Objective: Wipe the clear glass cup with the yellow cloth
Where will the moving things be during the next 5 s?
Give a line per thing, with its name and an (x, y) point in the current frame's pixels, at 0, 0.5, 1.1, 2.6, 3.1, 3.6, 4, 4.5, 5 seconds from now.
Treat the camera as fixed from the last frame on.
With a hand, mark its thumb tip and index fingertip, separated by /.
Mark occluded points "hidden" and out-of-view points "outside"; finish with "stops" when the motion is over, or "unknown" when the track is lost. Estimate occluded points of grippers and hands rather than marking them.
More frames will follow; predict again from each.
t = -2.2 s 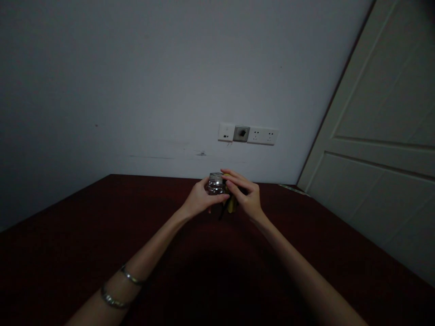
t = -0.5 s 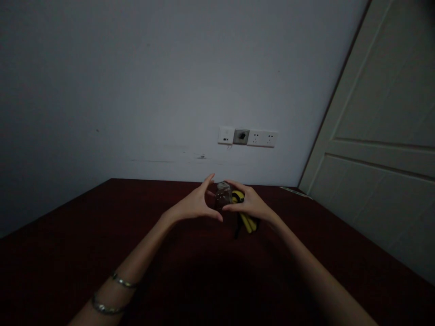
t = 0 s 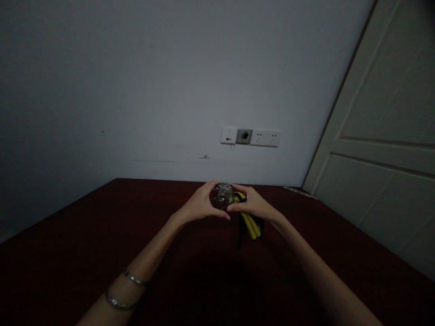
clear faceted glass cup: (224, 196) (225, 198) (225, 197) (222, 192) (224, 191) (220, 186) (223, 190) (226, 190) (226, 192)
yellow cloth with black trim: (247, 215) (248, 197) (240, 200) (238, 195) (237, 193) (233, 187) (235, 189) (240, 194) (241, 195)
left hand: (230, 220)/(226, 186) (232, 219)/(227, 184) (236, 217)/(229, 182) (232, 210)/(224, 181) (233, 207)/(222, 179) (230, 199)/(226, 181) (233, 205)/(229, 182) (234, 206)/(229, 182) (234, 210)/(230, 183)
right hand: (226, 210)/(220, 186) (234, 187)/(244, 166) (230, 184)/(228, 182) (232, 183)/(227, 177) (234, 183)/(230, 175) (226, 193)/(221, 184) (230, 188)/(225, 180) (233, 182)/(228, 175) (234, 179)/(229, 173)

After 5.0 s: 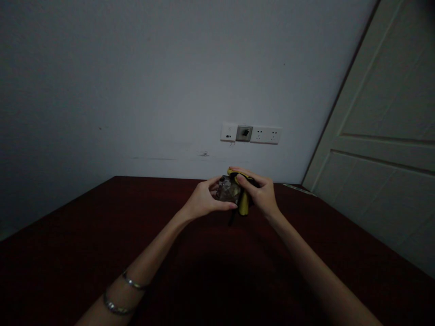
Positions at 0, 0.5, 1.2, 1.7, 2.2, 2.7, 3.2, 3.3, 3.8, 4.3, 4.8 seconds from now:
yellow cloth with black trim: (243, 193) (236, 184) (236, 184) (247, 189) (256, 205) (251, 209) (253, 210) (253, 210) (251, 215) (253, 200) (242, 189)
left hand: (237, 208)/(232, 181) (229, 191)/(227, 181) (234, 201)/(229, 186) (241, 208)/(237, 185) (231, 187)/(229, 182) (233, 190)/(231, 188) (229, 220)/(224, 172) (228, 221)/(221, 168) (230, 219)/(229, 184) (234, 219)/(229, 186) (239, 217)/(233, 187)
right hand: (236, 177)/(231, 171) (234, 189)/(227, 179) (235, 191)/(220, 184) (246, 170)/(241, 169) (233, 201)/(233, 168) (226, 210)/(227, 173) (230, 206)/(230, 177) (229, 204)/(228, 180) (226, 208)/(220, 185) (240, 184)/(243, 156) (230, 191)/(240, 183)

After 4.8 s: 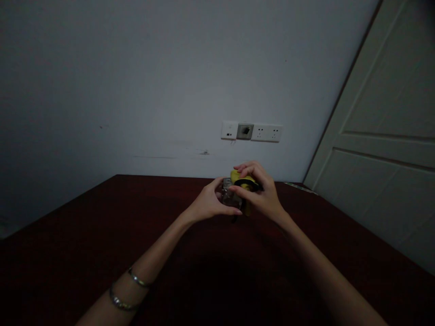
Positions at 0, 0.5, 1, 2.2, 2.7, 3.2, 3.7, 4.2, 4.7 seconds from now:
clear faceted glass cup: (230, 193) (225, 189) (227, 188) (227, 181) (226, 180) (227, 181) (231, 184) (232, 182) (232, 179)
yellow cloth with black trim: (245, 186) (237, 182) (239, 183) (241, 176) (243, 180) (244, 182) (247, 177) (250, 177) (253, 173)
left hand: (241, 215)/(235, 185) (239, 207)/(231, 178) (240, 208)/(231, 175) (231, 203)/(234, 168) (238, 200)/(235, 165) (239, 198)/(235, 167) (242, 204)/(238, 172) (243, 200)/(236, 173) (243, 198)/(236, 172)
right hand: (233, 188)/(242, 180) (231, 193)/(229, 181) (235, 190)/(229, 180) (238, 189)/(229, 173) (235, 195)/(233, 168) (234, 193)/(233, 173) (238, 183)/(234, 169) (243, 182)/(235, 171) (248, 177)/(244, 164)

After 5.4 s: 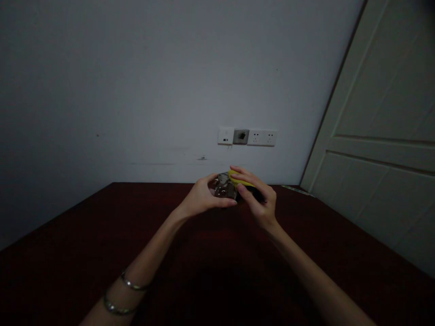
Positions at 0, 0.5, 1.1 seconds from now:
yellow cloth with black trim: (243, 183) (253, 195) (256, 226)
left hand: (236, 204)/(231, 179) (237, 197)/(232, 183) (235, 191)/(231, 187)
right hand: (239, 186)/(234, 176) (251, 172)/(251, 167) (226, 211)/(226, 173)

